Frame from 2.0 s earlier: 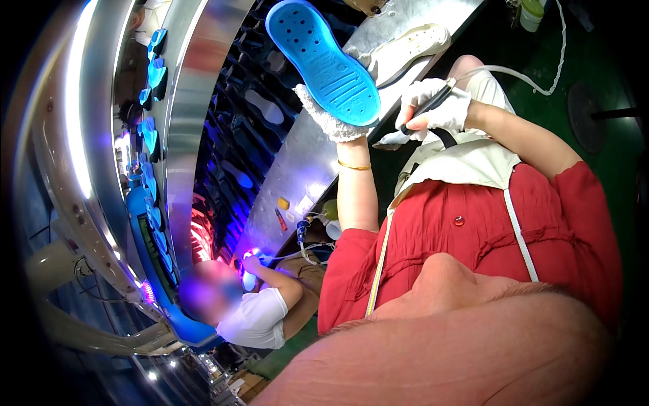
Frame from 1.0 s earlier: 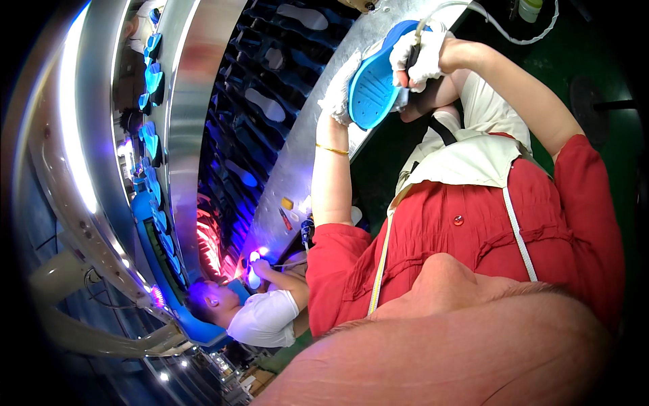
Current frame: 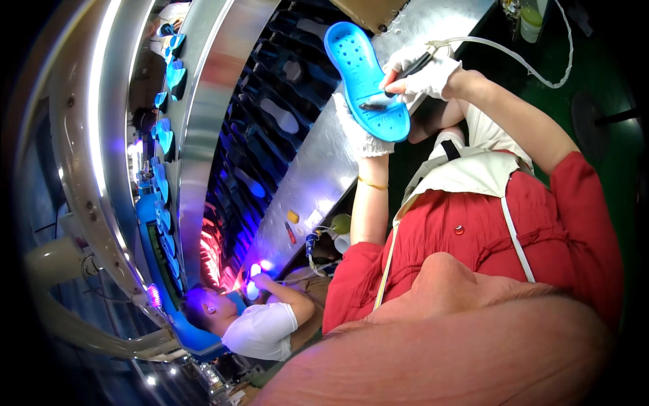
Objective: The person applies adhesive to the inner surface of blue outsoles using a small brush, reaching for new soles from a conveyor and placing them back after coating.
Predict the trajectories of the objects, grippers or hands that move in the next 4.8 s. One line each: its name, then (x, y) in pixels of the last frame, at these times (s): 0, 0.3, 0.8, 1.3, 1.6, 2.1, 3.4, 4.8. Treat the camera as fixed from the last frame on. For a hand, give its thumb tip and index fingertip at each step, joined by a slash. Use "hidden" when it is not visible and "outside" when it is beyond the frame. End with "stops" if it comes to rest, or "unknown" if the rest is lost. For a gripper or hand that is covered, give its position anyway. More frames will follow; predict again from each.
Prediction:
blue outsole: (365, 83) (362, 89) (337, 103) outside outside hidden hidden hidden
blue outsole: (174, 77) (174, 77) (174, 77) (174, 77) (164, 100) (182, 167) (393, 162) (311, 146)
black glue brush with tube: (409, 70) (391, 42) (369, 87) (447, 60) (420, 93) (421, 96) (416, 165) (408, 139)
left hand: (335, 97)/(370, 72) (331, 105)/(366, 79) (302, 122)/(339, 93) (202, 16)/(182, 18) (181, 113)/(174, 113) (145, 237)/(161, 221) (342, 149)/(368, 123) (293, 177)/(324, 116)
right hand: (386, 90)/(387, 85) (373, 57)/(369, 50) (354, 93)/(353, 86) (430, 69)/(430, 61) (404, 109)/(401, 94) (404, 108)/(400, 98) (407, 170)/(403, 162) (390, 149)/(388, 147)

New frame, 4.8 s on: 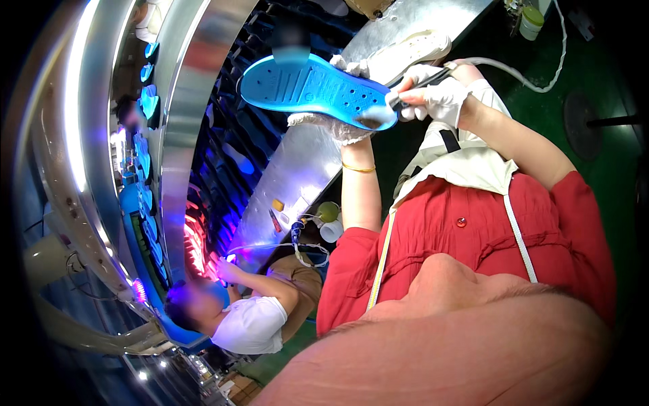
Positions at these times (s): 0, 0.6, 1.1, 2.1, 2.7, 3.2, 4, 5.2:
blue outsole: (316, 89) (356, 73) (367, 81) (395, 106) (388, 97) (362, 91) (326, 70) (365, 78)
black glue brush with tube: (420, 86) (417, 83) (411, 86) (434, 67) (427, 103) (428, 97) (408, 109) (393, 113)
left hand: (292, 127)/(331, 60) (328, 80)/(367, 58) (349, 59)/(371, 62) (357, 96)/(383, 72) (345, 89)/(373, 65) (316, 89)/(340, 63) (319, 101)/(340, 70) (324, 74)/(355, 72)
right hand: (402, 95)/(398, 95) (412, 109)/(407, 105) (407, 109)/(403, 101) (413, 75)/(415, 66) (414, 109)/(410, 98) (409, 110)/(407, 104) (390, 115)/(385, 107) (390, 131)/(379, 128)

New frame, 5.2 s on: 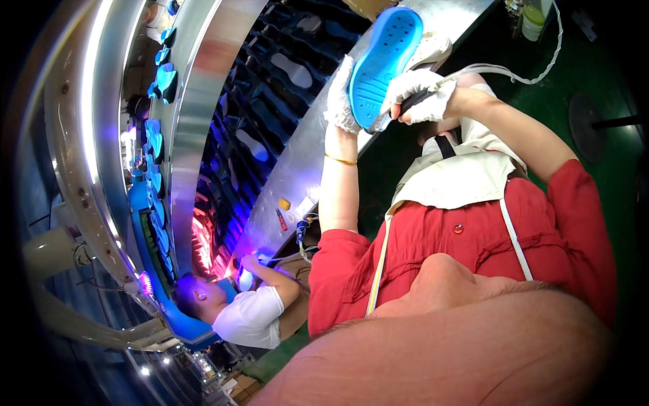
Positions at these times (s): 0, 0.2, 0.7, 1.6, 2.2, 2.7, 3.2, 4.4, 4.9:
blue outsole: (383, 67) (393, 81) (396, 81) (352, 86) (350, 100) (329, 94) outside hidden hidden
blue outsole: (165, 79) (165, 79) (165, 79) (165, 79) (165, 79) (165, 79) (165, 79) (381, 165) (384, 142)
black glue brush with tube: (412, 101) (417, 82) (424, 61) (382, 104) (373, 59) (401, 95) (422, 55) (414, 97) (385, 123)
left hand: (343, 61)/(373, 61) (370, 63)/(391, 59) (377, 57)/(396, 59) (324, 106)/(348, 84) (320, 122)/(351, 93) (302, 117)/(324, 93) (187, 17)/(176, 14) (314, 129)/(347, 120) (335, 129)/(367, 101)
right hand: (408, 119)/(398, 115) (422, 110)/(411, 106) (424, 86)/(415, 80) (367, 116)/(362, 108) (356, 75)/(355, 71) (394, 101)/(384, 101) (404, 70)/(401, 59) (392, 110)/(394, 100) (372, 131)/(367, 120)

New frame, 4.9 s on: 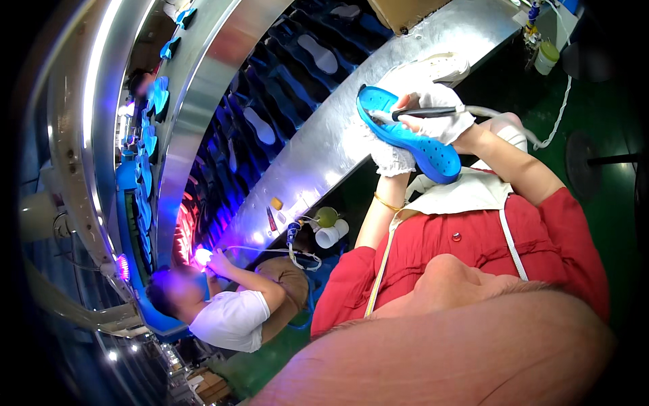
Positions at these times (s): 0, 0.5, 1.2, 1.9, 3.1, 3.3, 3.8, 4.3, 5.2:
blue outsole: (408, 136) (398, 141) (353, 111) (339, 93) (351, 93) (324, 98) (397, 119) (381, 114) (363, 88)
black glue brush with tube: (422, 113) (435, 134) (422, 124) (416, 117) (414, 84) (418, 74) (425, 81) (418, 129) (429, 96)
left hand: (364, 115)/(399, 93) (346, 119)/(378, 101) (338, 118)/(367, 90) (301, 125)/(345, 75) (321, 74)/(352, 74) (282, 89)/(325, 67) (359, 110)/(392, 92) (345, 106)/(372, 87) (329, 110)/(359, 84)
right hand: (407, 118)/(403, 106) (420, 141)/(419, 133) (408, 131)/(405, 125) (410, 135)/(405, 126) (405, 105)/(402, 97) (405, 92)/(404, 81) (403, 89)/(405, 81) (409, 134)/(404, 121) (407, 105)/(405, 102)

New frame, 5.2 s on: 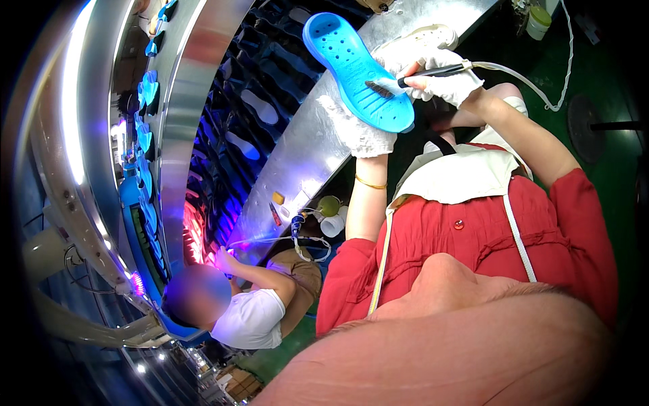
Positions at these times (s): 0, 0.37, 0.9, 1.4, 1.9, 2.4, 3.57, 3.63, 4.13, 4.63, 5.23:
blue outsole: (357, 73) (343, 73) (342, 71) (344, 66) (386, 85) (391, 87) (360, 91) (362, 91) (341, 80) outside outside
black glue brush with tube: (430, 74) (425, 90) (415, 98) (414, 97) (411, 80) (420, 67) (398, 45) (397, 28) (395, 65) (439, 34) (416, 64)
left hand: (324, 99)/(352, 67) (319, 107)/(343, 68) (315, 94)/(334, 67) (306, 87)/(339, 60) (357, 66)/(378, 62) (366, 65)/(385, 63) (330, 100)/(363, 75) (330, 100)/(367, 74) (314, 93)/(340, 70) outside (165, 91)/(158, 92)
right hand: (408, 86)/(405, 83) (401, 103)/(399, 102) (400, 114)/(396, 108) (398, 115)/(395, 108) (412, 113)/(403, 106) (420, 97)/(409, 89) (375, 62)/(375, 60) (369, 43)/(371, 43) (388, 76)/(384, 73) (415, 42)/(410, 33) (397, 74)/(395, 65)

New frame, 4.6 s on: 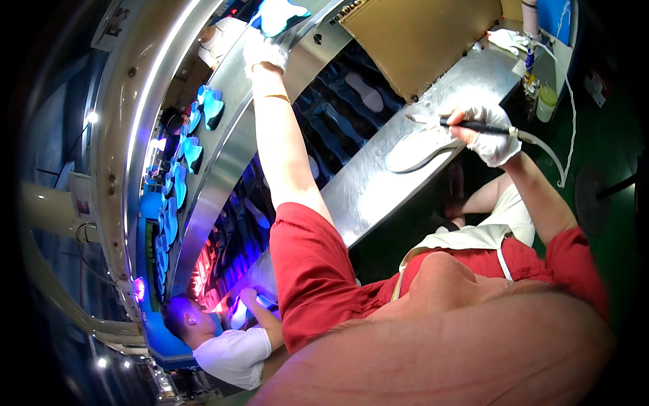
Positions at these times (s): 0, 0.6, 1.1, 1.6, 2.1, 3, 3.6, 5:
blue outsole: (276, 14) (292, 13) hidden hidden hidden hidden hidden hidden
blue outsole: (212, 105) (221, 100) (279, 162) (413, 217) (421, 200) (413, 200) (363, 174) (390, 163)
black glue brush with tube: (473, 126) (452, 147) (456, 155) (456, 162) (438, 174) (452, 198) (430, 198) (425, 171)
left hand: (285, 37)/(281, 25) (231, 114)/(223, 112) (189, 196)/(192, 172) (372, 186)/(414, 170) (379, 183)/(407, 163) (381, 196)/(420, 182) (337, 181)/(367, 148) (378, 135)/(396, 140)
right hand: (455, 130)/(452, 124) (436, 154)/(437, 146) (443, 162)/(441, 155) (437, 173)/(439, 166) (421, 185)/(420, 171) (439, 203)/(439, 198) (417, 208)/(416, 203) (419, 189)/(415, 185)

